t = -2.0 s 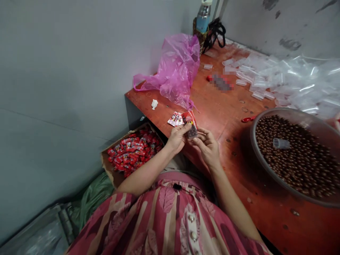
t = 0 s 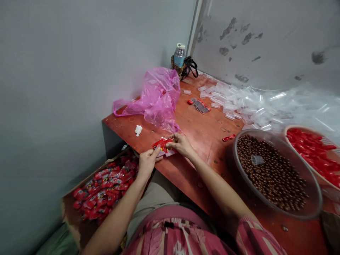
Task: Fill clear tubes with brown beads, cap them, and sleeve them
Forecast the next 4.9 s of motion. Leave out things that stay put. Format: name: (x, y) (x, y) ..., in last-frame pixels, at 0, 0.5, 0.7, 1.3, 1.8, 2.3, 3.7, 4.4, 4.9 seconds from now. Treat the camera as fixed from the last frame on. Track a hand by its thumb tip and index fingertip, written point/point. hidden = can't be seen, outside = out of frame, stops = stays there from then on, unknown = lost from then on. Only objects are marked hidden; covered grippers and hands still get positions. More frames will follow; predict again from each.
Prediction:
red-capped bead tube: hidden hidden (190, 105) (183, 160) (182, 167) (185, 167) hidden hidden hidden
red printed sleeve: (160, 146) (155, 146) (155, 145) (161, 148) (174, 155) (180, 153) hidden hidden hidden
red printed sleeve: hidden hidden hidden hidden hidden hidden (171, 151) (167, 146) (177, 156)
left hand: (161, 148)/(158, 157) (158, 144)/(157, 150) (159, 144)/(157, 149) (161, 145)/(162, 148) (177, 153)/(176, 156) (185, 161)/(186, 163) (173, 159)/(170, 148) (174, 155)/(178, 152) (181, 159)/(178, 164)
right hand: (164, 145)/(167, 142) (193, 98)/(191, 96) (192, 107)/(189, 105) (184, 160)/(181, 158) (183, 170)/(182, 165) (188, 167)/(191, 161) (183, 164)/(185, 162) (177, 151)/(179, 146) (180, 152)/(182, 144)

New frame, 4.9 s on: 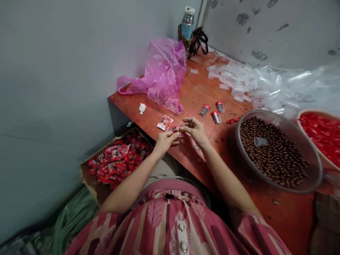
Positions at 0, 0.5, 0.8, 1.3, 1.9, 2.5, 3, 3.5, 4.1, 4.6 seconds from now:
red-capped bead tube: (204, 110) (202, 109) (198, 117) (184, 139) (184, 137) (183, 137) (182, 137) (176, 138) hidden hidden
left hand: (181, 133)/(178, 139) (179, 131)/(178, 135) (172, 127)/(173, 130) (178, 126)/(177, 130) (186, 131)/(185, 134) (184, 133)/(184, 138) (186, 135)/(185, 141) (179, 139)/(180, 142) (166, 133)/(165, 125) (165, 123)/(168, 121)
right hand: (180, 127)/(183, 121) (198, 107)/(205, 109) (195, 117)/(198, 118) (184, 142)/(186, 140) (185, 142)/(187, 139) (184, 143)/(186, 139) (184, 141)/(187, 139) (180, 142)/(182, 139) (174, 139)/(176, 140) (173, 126)/(174, 125)

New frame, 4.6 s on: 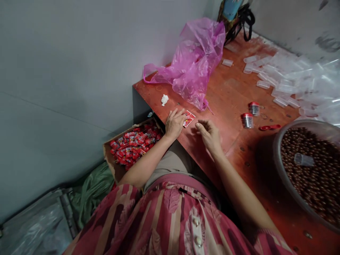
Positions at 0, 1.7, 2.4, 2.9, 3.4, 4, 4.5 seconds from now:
red-capped bead tube: (247, 120) (229, 124) (207, 140) (211, 140) (205, 139) (199, 143) (202, 137)
red printed sleeve: (188, 119) (191, 129) (202, 127) (209, 127) (205, 127) (205, 131) (200, 123)
left hand: (186, 118)/(190, 117) (193, 121)/(191, 126) (208, 128)/(204, 130) (212, 137)/(209, 138) (209, 135)/(204, 141) (205, 139)/(202, 142) (207, 131)/(204, 135)
right hand: (196, 124)/(197, 122) (233, 125)/(229, 128) (211, 143)/(207, 143) (214, 144)/(211, 142) (209, 144)/(208, 143) (220, 131)/(216, 131) (200, 146)/(203, 143)

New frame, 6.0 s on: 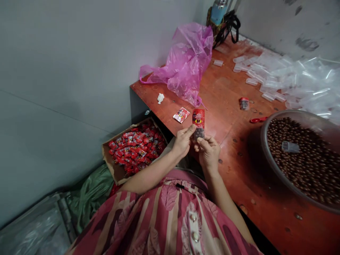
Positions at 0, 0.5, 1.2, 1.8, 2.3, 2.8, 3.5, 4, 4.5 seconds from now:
red-capped bead tube: (199, 127) (200, 127) (189, 131) (191, 132) (186, 136) (191, 137) (194, 137) (195, 130) (200, 132)
red printed sleeve: (199, 118) (199, 119) (186, 121) (189, 124) (183, 128) (190, 127) (195, 133) (195, 122) (200, 127)
left hand: (196, 124)/(198, 134) (193, 129)/(194, 128) (189, 123)/(195, 122) (198, 129)/(198, 133) (183, 125)/(191, 131) (193, 126)/(194, 133) (193, 124)/(189, 134) (191, 116)/(196, 124) (206, 131)/(205, 137)
right hand: (198, 138)/(201, 138) (200, 138)/(202, 138) (191, 142)/(194, 135) (194, 143)/(196, 141) (194, 142)/(192, 138) (199, 135)/(196, 136) (192, 149)/(193, 152) (196, 143)/(198, 136) (201, 139)/(201, 138)

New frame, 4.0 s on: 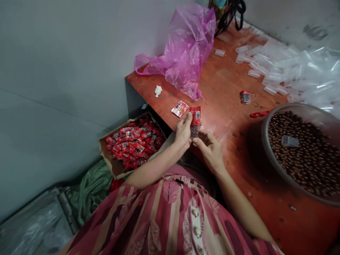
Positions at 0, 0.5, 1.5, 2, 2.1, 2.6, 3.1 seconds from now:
red-capped bead tube: (245, 97) (245, 97) (245, 97) (245, 94) (245, 94) (219, 97) (216, 95)
red printed sleeve: (195, 116) (200, 122) hidden hidden hidden hidden hidden
left hand: (190, 110)/(195, 119) (206, 126)/(205, 132) (149, 144)/(146, 140) (172, 154)/(172, 156) (171, 153)/(172, 156) (158, 108)/(157, 102) (156, 88)/(157, 86)
right hand: (196, 139)/(197, 131) (201, 135)/(201, 133) (206, 111)/(205, 111) (244, 96)/(247, 97) (241, 97)/(244, 97) (218, 96)/(225, 97) (188, 110)/(189, 106)

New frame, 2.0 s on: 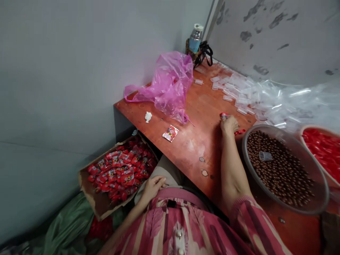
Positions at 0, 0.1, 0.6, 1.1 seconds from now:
red-capped bead tube: (224, 117) (224, 117) (204, 121) (201, 121)
left hand: (166, 180)/(167, 182) (165, 179)/(167, 182) (150, 136)/(149, 129) (146, 115)/(147, 113)
right hand: (224, 118)/(226, 118) (221, 119)/(224, 119) (203, 120)/(209, 119) (179, 134)/(179, 130)

